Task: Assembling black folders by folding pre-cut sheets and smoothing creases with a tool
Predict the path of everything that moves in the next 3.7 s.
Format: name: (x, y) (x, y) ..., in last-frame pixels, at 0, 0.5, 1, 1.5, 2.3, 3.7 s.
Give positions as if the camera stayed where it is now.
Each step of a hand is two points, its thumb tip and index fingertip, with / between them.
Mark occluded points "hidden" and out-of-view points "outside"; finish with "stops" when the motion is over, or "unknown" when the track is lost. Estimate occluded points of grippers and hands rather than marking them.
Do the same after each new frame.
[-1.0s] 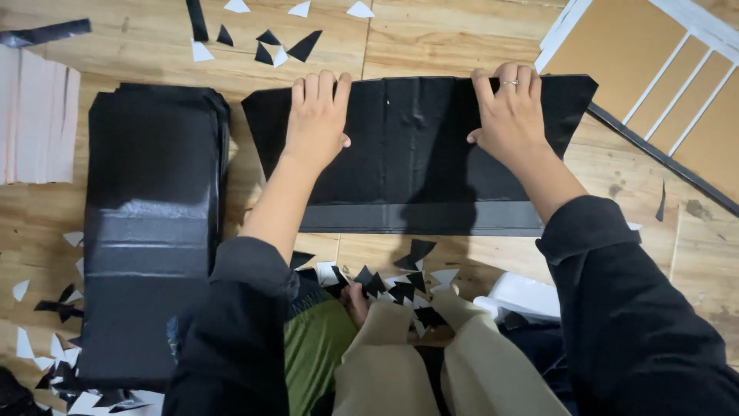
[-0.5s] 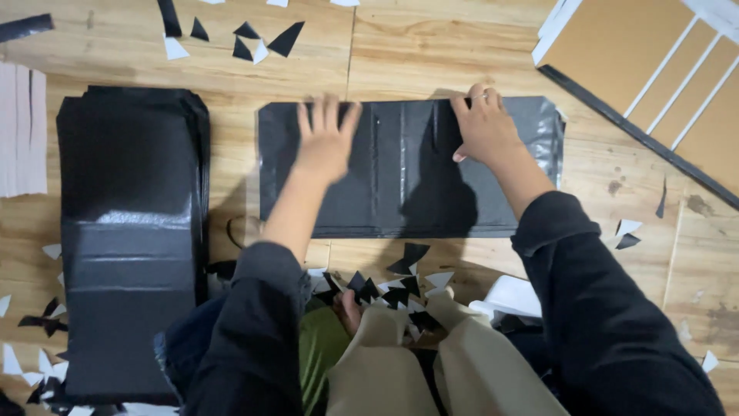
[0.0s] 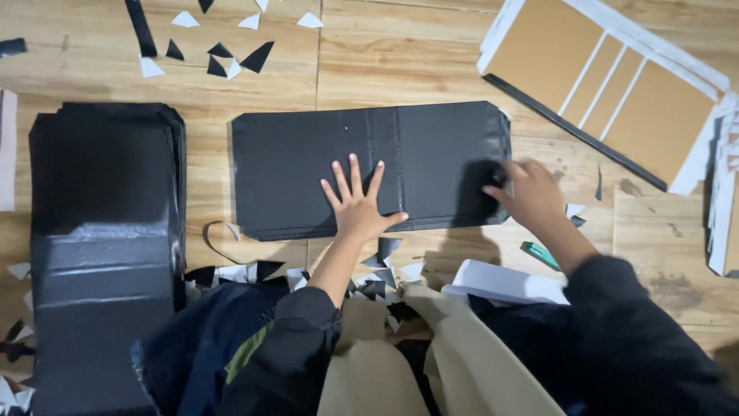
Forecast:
small green smoothing tool: (539, 254) (534, 239) (430, 215) (527, 213) (371, 218) (443, 212)
left hand: (405, 218)/(379, 164) (409, 219)/(379, 164) (398, 216)/(381, 165) (400, 215)/(382, 166) (322, 206)/(316, 160) (329, 213)/(321, 162)
right hand: (489, 193)/(502, 165) (532, 253)/(538, 234) (432, 229)/(438, 220) (519, 218)/(531, 215) (382, 223)/(378, 213) (456, 220)/(454, 210)

